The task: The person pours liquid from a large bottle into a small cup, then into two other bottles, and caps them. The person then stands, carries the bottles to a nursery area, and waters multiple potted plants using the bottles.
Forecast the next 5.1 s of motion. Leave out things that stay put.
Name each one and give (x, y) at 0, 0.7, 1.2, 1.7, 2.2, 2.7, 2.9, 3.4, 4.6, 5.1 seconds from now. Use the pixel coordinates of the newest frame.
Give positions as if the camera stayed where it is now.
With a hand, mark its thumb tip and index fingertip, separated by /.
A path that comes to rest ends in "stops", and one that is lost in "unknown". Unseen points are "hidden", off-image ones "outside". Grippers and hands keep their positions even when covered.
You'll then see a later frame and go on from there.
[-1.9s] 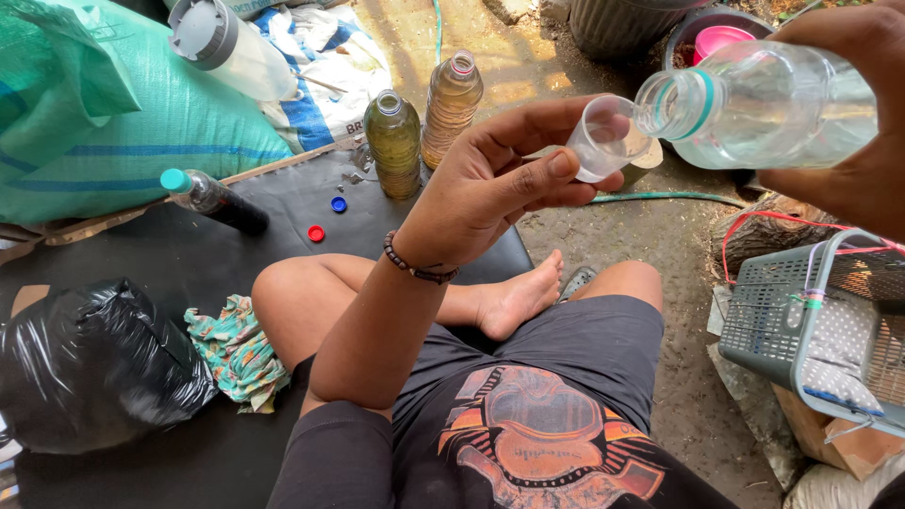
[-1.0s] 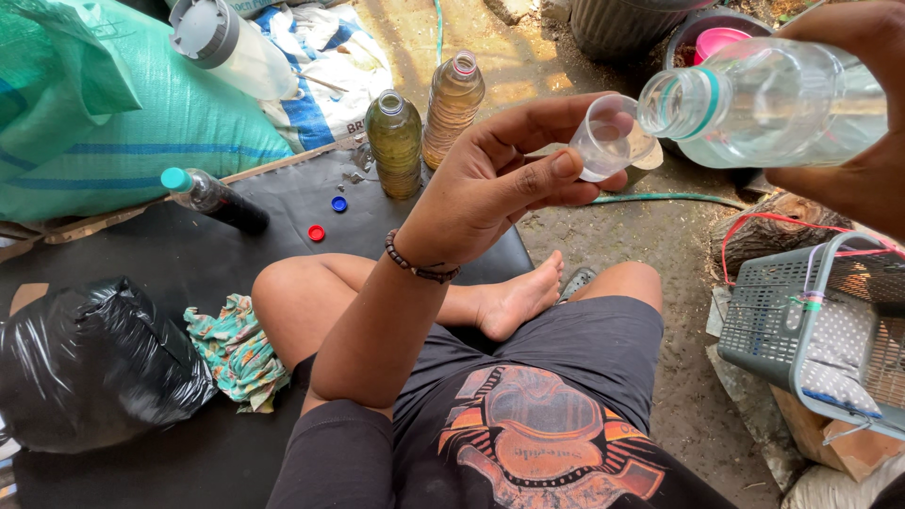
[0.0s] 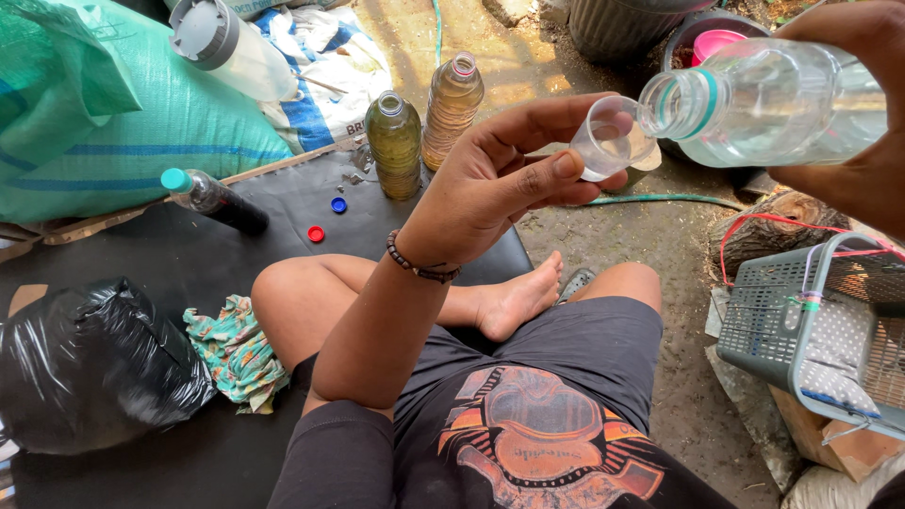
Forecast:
small clear measuring cup: (609, 137) (591, 135) (385, 117) (363, 104) (370, 99) (379, 94) (382, 93) (382, 90) (511, 148) (531, 143)
clear plastic bottle with teal neck ring: (774, 103) (734, 119) (623, 226) (587, 280) (596, 280) (595, 282) (594, 283) (590, 286) (649, 122) (684, 102)
left hand: (567, 164)/(595, 116) (548, 161)/(577, 105) (381, 140)/(377, 97) (365, 121)/(359, 91) (373, 109)/(371, 79) (388, 99)/(391, 70) (390, 98)/(392, 68) (387, 99)/(388, 71) (478, 176)/(510, 120) (492, 174)/(525, 116)
right hand: (759, 158)/(785, 47) (690, 172)/(739, 60) (585, 248)/(623, 202) (560, 300)/(581, 260) (569, 299)/(589, 262) (570, 302)/(592, 261) (570, 303)/(592, 261) (566, 305)/(589, 262) (639, 176)/(665, 58) (681, 150)/(702, 35)

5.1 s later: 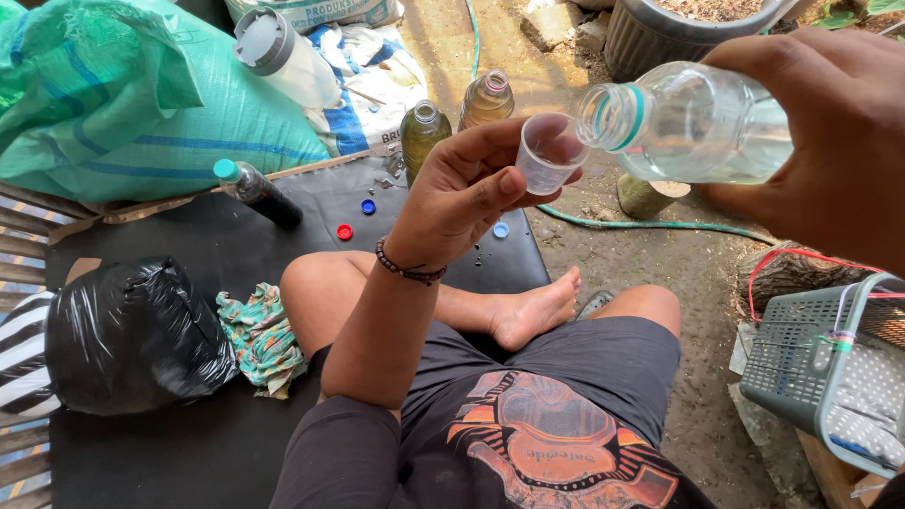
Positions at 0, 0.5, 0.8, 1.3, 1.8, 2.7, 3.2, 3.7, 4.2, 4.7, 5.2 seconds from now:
small clear measuring cup: (550, 153) (559, 151) (561, 149) (560, 151) (561, 150) (561, 152) (559, 151) (562, 151) (560, 151) (529, 147) (499, 177)
clear plastic bottle with teal neck ring: (699, 123) (720, 116) (723, 112) (721, 112) (720, 112) (722, 114) (720, 114) (721, 113) (713, 116) (678, 136) (556, 221)
left hand: (511, 178)/(547, 129) (517, 180)/(551, 128) (519, 178)/(550, 128) (521, 178)/(550, 128) (522, 178)/(549, 130) (522, 181)/(547, 131) (523, 180)/(548, 130) (525, 178)/(549, 131) (523, 178)/(547, 129) (501, 179)/(518, 126) (483, 198)/(493, 150)
right hand: (695, 169)/(716, 61) (722, 166)/(732, 51) (722, 160)/(734, 45) (731, 154)/(736, 44) (727, 155)/(734, 44) (725, 155)/(731, 45) (715, 159)/(732, 51) (717, 155)/(732, 50) (705, 161)/(720, 51) (620, 201)/(664, 106) (521, 259)/(553, 189)

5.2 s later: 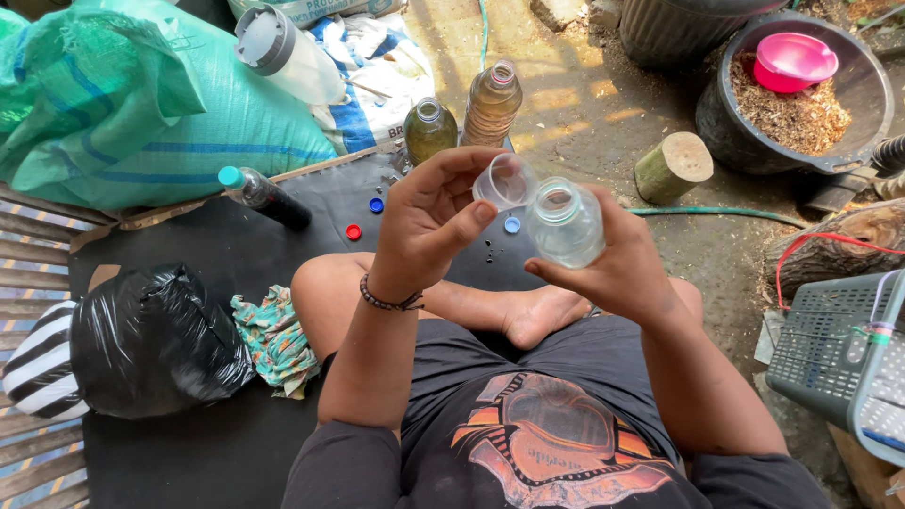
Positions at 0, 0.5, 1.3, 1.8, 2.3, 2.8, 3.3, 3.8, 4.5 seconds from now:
small clear measuring cup: (503, 184) (505, 190) (520, 186) (521, 163) (504, 150) (487, 150) (458, 146) (454, 79) (475, 65)
clear plastic bottle with teal neck ring: (567, 225) (564, 226) (577, 221) (607, 204) (562, 225) (518, 229) (484, 231) stops
left hand: (487, 207)/(497, 154) (496, 211)/(505, 163) (508, 210)/(513, 157) (498, 187)/(520, 135) (477, 182)/(494, 126) (463, 183)/(478, 125) (436, 179)/(452, 118) (439, 106)/(442, 57) (471, 75)/(468, 50)
right hand: (530, 265)/(563, 190) (530, 267)/(562, 194) (539, 263)/(575, 189) (559, 248)/(600, 181) (526, 251)/(555, 202) (491, 250)/(515, 212) (461, 250)/(480, 214) (466, 255)/(486, 205) (633, 320)/(687, 268)

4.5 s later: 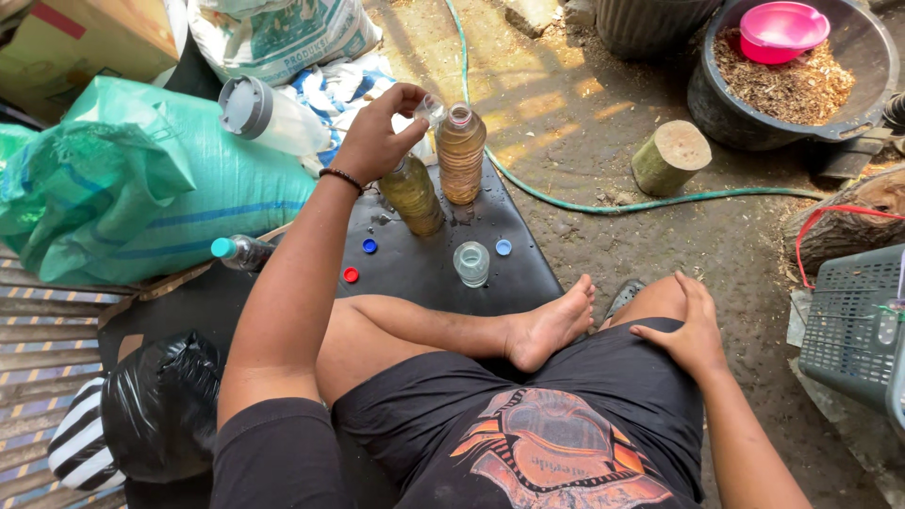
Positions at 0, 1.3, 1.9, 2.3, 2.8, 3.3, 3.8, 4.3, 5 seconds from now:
small clear measuring cup: (430, 113) (454, 104) (454, 103) (454, 103) (459, 104) (457, 103) (440, 96) (397, 102) (366, 78)
ribbed bottle of amber liquid: (460, 156) (460, 156) (460, 156) (460, 156) (460, 156) (460, 156) (460, 156) (460, 156) (409, 116)
left hand: (427, 124)/(421, 99) (458, 111)/(453, 89) (461, 111)/(458, 91) (461, 114)/(459, 91) (467, 116)/(463, 93) (463, 115)/(460, 92) (441, 105)/(441, 82) (400, 117)/(394, 91) (379, 87)/(363, 61)
right hand: (634, 331)/(682, 272) (631, 315)/(677, 267) (634, 313)/(679, 268) (637, 314)/(680, 271) (633, 310)/(674, 269) (633, 309)/(674, 268) (631, 303)/(668, 263) (465, 179)/(491, 108) (417, 136)/(425, 71)

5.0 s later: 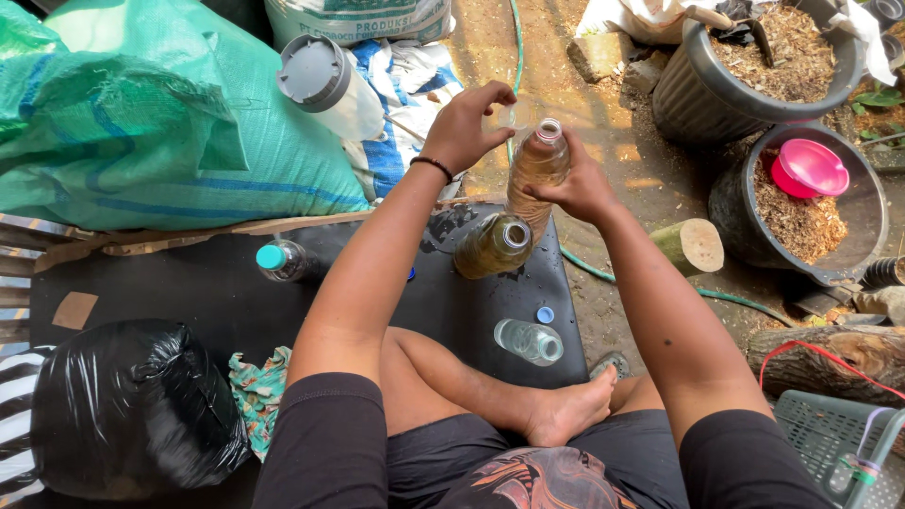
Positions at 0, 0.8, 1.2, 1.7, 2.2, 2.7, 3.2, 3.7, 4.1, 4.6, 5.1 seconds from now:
small clear measuring cup: (502, 117) (444, 88) (414, 95) (406, 103) (485, 105) (533, 150) (556, 167) (561, 176) (517, 213) (523, 244) (532, 242)
ribbed bottle of amber liquid: (536, 177) (489, 162) (477, 163) (473, 164) (515, 171) (534, 204) (538, 215) (539, 217) (543, 219) (547, 222) (550, 225)
left hand: (512, 131)/(509, 99) (446, 101)/(443, 74) (419, 109)/(411, 84) (418, 116)/(403, 92) (490, 124)/(475, 92) (528, 169)/(533, 131) (545, 183)/(567, 158) (551, 191)/(575, 166) (529, 230)/(537, 194) (515, 261)/(535, 230) (512, 251)/(540, 232)
right hand: (525, 192)/(556, 127) (465, 155)/(481, 98) (443, 156)/(456, 106) (438, 161)/(452, 109) (504, 178)/(527, 118) (525, 217)/(558, 156) (530, 230)/(568, 168) (532, 233)/(571, 169) (539, 235)/(577, 173) (545, 243)/(585, 180) (549, 252)/(593, 182)

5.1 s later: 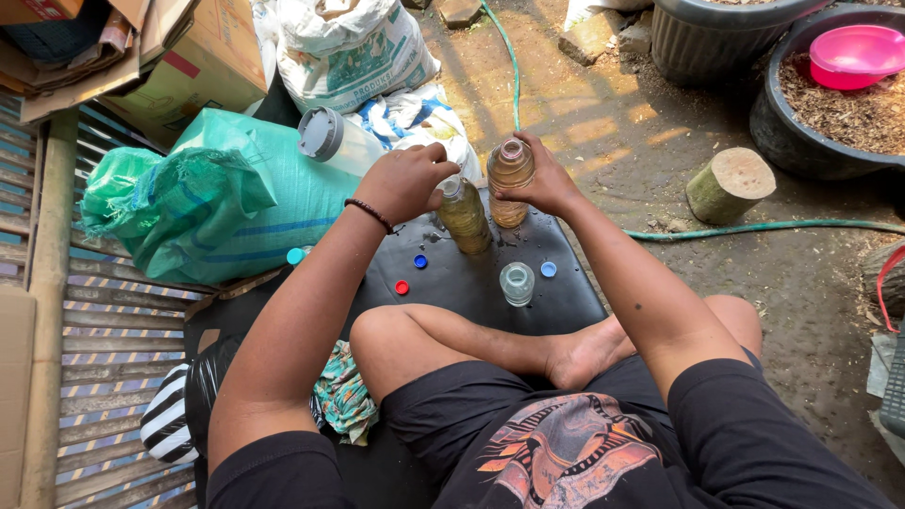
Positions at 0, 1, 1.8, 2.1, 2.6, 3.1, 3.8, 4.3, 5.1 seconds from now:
small clear measuring cup: (448, 184) (578, 206) outside outside (890, 317) (654, 268) (524, 247) (527, 240) (357, 186)
clear plastic bottle with teal neck ring: (516, 283) (516, 283) (516, 283) (516, 283) (516, 283) (516, 283) (512, 286) (511, 282) (383, 252)
light blue bottle cap: (547, 269) (547, 269) hidden hidden hidden (520, 265) (507, 273) (492, 273) (333, 247)
left hand: (435, 195)/(452, 174) (571, 218)/(565, 201) (579, 270)/(578, 252) (569, 268)/(570, 251) (601, 288)/(601, 271) (527, 273)/(517, 252) (518, 287)/(505, 273) (504, 285)/(494, 258) (351, 260)/(335, 230)
right hand: (498, 199)/(518, 132) (580, 225)/(577, 200) outside outside outside/(894, 317) (662, 270)/(650, 267) (530, 254)/(518, 250) (531, 250)/(520, 238) (370, 195)/(353, 193)

